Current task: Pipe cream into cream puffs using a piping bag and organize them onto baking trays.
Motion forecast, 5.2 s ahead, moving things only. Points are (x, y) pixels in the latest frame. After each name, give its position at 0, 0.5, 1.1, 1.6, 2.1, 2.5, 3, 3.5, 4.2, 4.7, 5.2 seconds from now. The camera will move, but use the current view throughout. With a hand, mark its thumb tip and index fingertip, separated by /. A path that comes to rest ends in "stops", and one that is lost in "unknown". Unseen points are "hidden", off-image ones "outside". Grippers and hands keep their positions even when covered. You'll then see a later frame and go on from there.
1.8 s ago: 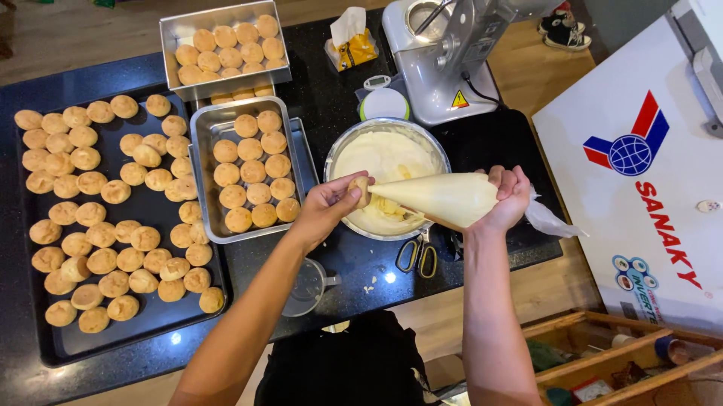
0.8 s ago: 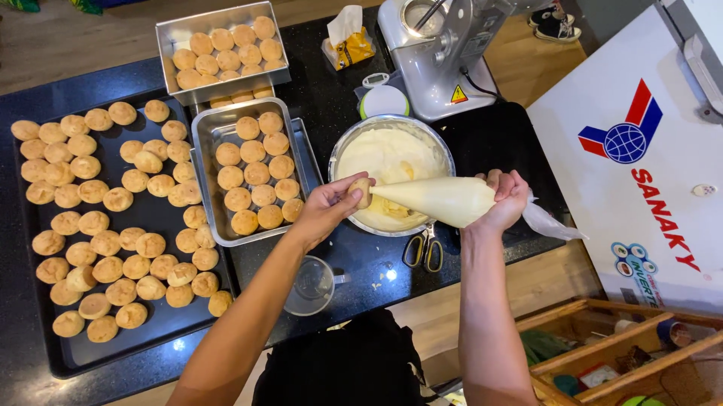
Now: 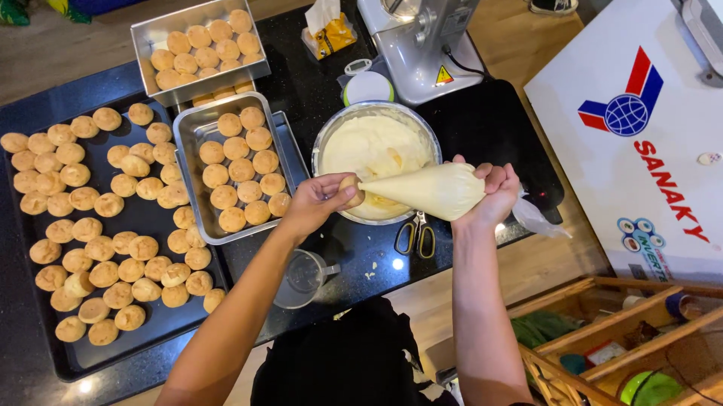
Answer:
cream-filled piping bag: (436, 191) (437, 196) (436, 191) (438, 192) (439, 192) (450, 195) (466, 209) (460, 219) (441, 206) (431, 241) (462, 241)
golden cream puff: (351, 189) (353, 196) (351, 188) (354, 187) (353, 184) (347, 184) (358, 216) (364, 202) (364, 189) (339, 187) (348, 199)
left hand: (351, 191)/(355, 177) (353, 200)/(356, 180) (359, 196)/(355, 176) (363, 209)/(357, 173) (362, 204)/(359, 165) (356, 200)/(355, 172) (350, 233)/(360, 207) (371, 216)/(362, 199) (374, 198)/(363, 190) (346, 199)/(342, 178) (350, 217)/(350, 185)
right hand: (508, 167)/(490, 192) (510, 159)/(494, 193) (511, 169)/(493, 191) (514, 173)/(496, 193) (514, 177)/(496, 194) (527, 184)/(510, 202) (550, 200)/(528, 220) (541, 212)/(521, 233) (526, 209)/(495, 225) (504, 250)/(473, 259) (548, 258)/(521, 271)

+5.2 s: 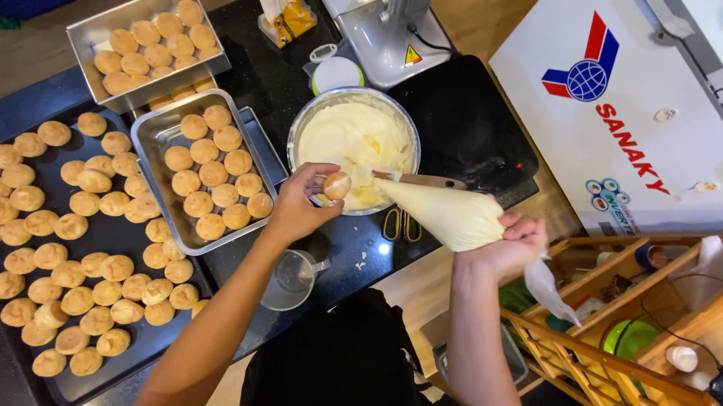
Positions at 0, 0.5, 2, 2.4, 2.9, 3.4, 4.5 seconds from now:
cream-filled piping bag: (454, 215) (423, 203) (454, 207) (456, 209) (466, 198) (449, 190) (455, 200)
golden cream puff: (337, 185) (341, 188) hidden (185, 138) stops
left hand: (340, 203)/(337, 170) (348, 206)/(342, 176) (219, 146)/(195, 118) (317, 155)/(296, 124) (324, 137)/(306, 132) (297, 108)/(295, 74) (298, 144)/(299, 84)
right hand: (537, 223)/(513, 238) (506, 208)/(482, 224) (545, 212)/(517, 226) (543, 208)/(517, 224) (550, 197)/(526, 210) (530, 182)/(512, 201) (536, 196)/(516, 214)

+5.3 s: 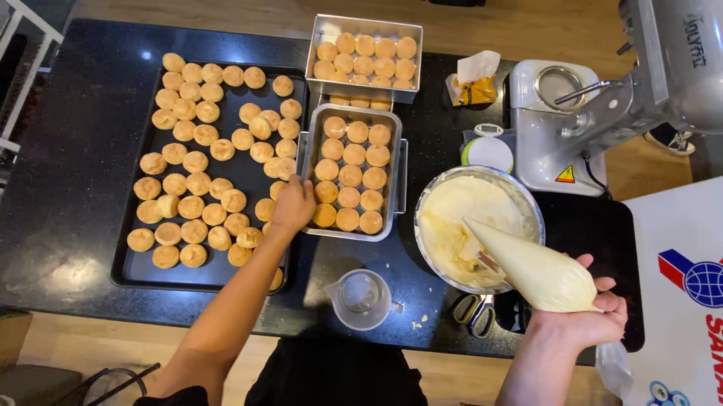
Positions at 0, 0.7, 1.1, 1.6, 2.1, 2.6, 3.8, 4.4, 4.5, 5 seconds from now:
cream-filled piping bag: (542, 274) (553, 295) (573, 310) (572, 275) (534, 243) (556, 269) (512, 258) (518, 272) stops
golden cream puff: (334, 126) (336, 9) hidden hidden hidden hidden hidden hidden hidden hidden
golden cream puff: (275, 167) (275, 167) (275, 167) (275, 167) (275, 167) (275, 167) (410, 197) (434, 222) (435, 224) (436, 230)
rounded steel tray of puffs: (351, 171) (357, 56) (370, 41) (378, 54) stops
left hand: (310, 181)/(300, 182) (312, 66)/(304, 64) (329, 46)/(318, 44) (330, 210)/(325, 193) (281, 214)/(273, 199) (278, 208)/(280, 198) (395, 195)/(402, 180) (437, 235)/(441, 213) (435, 235)/(440, 217) (436, 237)/(441, 223)
right hand: (608, 300)/(599, 311) (627, 323)/(609, 334) (652, 343)/(641, 346) (644, 310)/(627, 300) (584, 263)/(588, 259) (603, 291)/(607, 288) (571, 275)/(570, 275) (603, 282)/(583, 304) (608, 279)/(586, 301) (616, 265)/(589, 292)

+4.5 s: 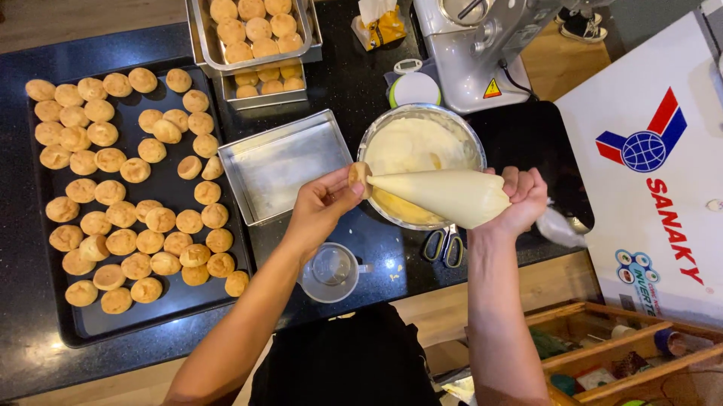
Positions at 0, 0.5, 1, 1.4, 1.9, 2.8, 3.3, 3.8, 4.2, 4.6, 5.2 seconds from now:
cream-filled piping bag: (454, 196) (456, 195) (457, 195) (460, 196) (463, 197) (490, 207) (494, 215) (508, 214) (513, 215) (509, 204) (507, 210)
golden cream puff: (359, 177) (366, 183) (370, 182) (372, 183) (376, 185) (356, 178) (385, 197) (318, 146) (330, 123) hidden hidden
left hand: (359, 188)/(362, 168) (365, 189)/(369, 174) (369, 190)/(374, 176) (371, 190)/(376, 175) (375, 194)/(380, 179) (361, 192)/(356, 172) (381, 212)/(385, 185) (331, 151)/(309, 142) (342, 132)/(318, 125) (340, 106)/(327, 92) (402, 31)/(388, 14)
right hand: (535, 174)/(520, 202) (536, 158)/(519, 192) (537, 158)/(520, 193) (538, 160)/(523, 194) (540, 163)/(525, 197) (572, 197)/(554, 218) (572, 205)/(557, 226) (586, 208)/(571, 229) (592, 205)/(582, 226) (577, 198)/(570, 219) (581, 202)/(569, 221)

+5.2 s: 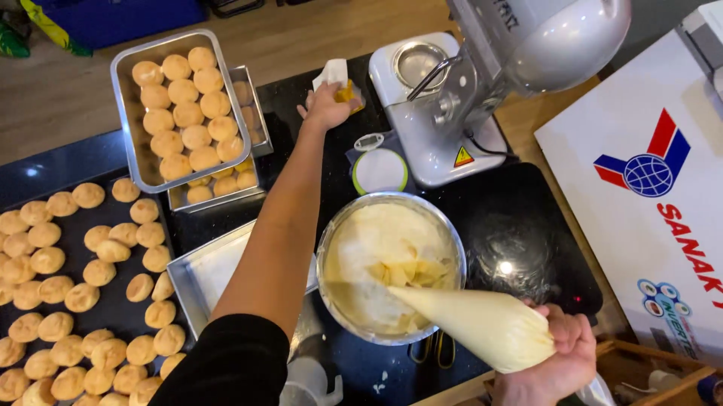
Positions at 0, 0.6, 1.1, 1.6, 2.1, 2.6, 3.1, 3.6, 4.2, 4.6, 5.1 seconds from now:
cream-filled piping bag: (493, 326) (473, 323) (458, 315) (462, 333) (492, 329) (466, 312) (468, 317) (466, 318) (478, 313) (482, 291) (483, 272)
shallow rectangular metal tray: (235, 276) (235, 276) (235, 276) (235, 276) (235, 276) (255, 266) (250, 260) (258, 255) (251, 263) (234, 278) (234, 278)
white tissue: (331, 74) (327, 75) (308, 92) (337, 119) (215, 197) (206, 262) (202, 257) (204, 256) (183, 265) (179, 385) (208, 348)
yellow tissue pack: (348, 97) (331, 126) (319, 141) (317, 138) (289, 95) stops
left hand: (360, 102)/(343, 83) (330, 99)/(324, 88) (315, 131)/(308, 114) (333, 148)/(328, 122) (212, 208)/(209, 190) (223, 281)/(220, 258) (218, 276)/(207, 249) (221, 267)/(208, 249) (211, 287)/(211, 284) (184, 394)/(191, 371) (210, 353)/(210, 346)
right hand: (583, 321)/(570, 351) (569, 315)/(555, 343) (553, 314)/(536, 339) (558, 327)/(542, 351) (576, 335)/(566, 357) (538, 315)/(536, 338) (540, 323)/(537, 345) (539, 326)/(538, 346) (554, 319)/(551, 341) (558, 298)/(556, 320) (555, 269)/(555, 289)

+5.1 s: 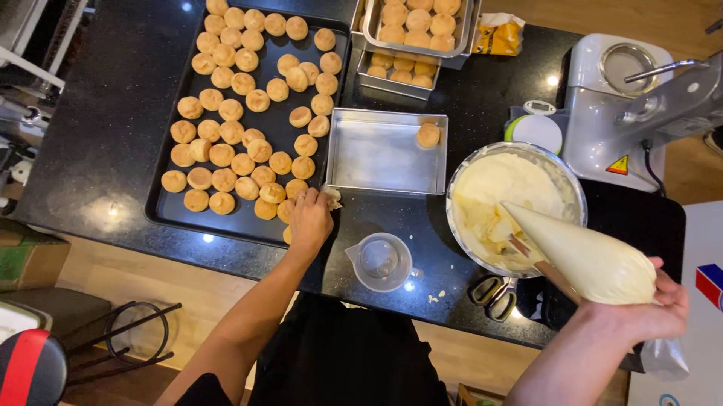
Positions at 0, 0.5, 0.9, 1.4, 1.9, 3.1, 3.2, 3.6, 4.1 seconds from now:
cream-filled piping bag: (596, 264) (598, 269) (602, 261) (578, 215) (624, 193) (605, 261) (608, 260) (602, 269) (609, 273)
left hand: (324, 204)/(325, 199) (324, 209)/(320, 189) (342, 195)/(341, 180) (660, 182)/(676, 163) (643, 197)/(651, 208) (567, 292)/(599, 250) (572, 298)/(595, 237) (577, 284)/(593, 243) (567, 285)/(597, 233)
right hand: (676, 288)/(664, 303) (665, 299)/(655, 307) (697, 297)/(678, 304) (590, 185)/(582, 169) (566, 197)/(590, 181) (674, 260)/(622, 255) (676, 273)/(633, 261) (667, 279)/(633, 250) (680, 300)/(649, 293)

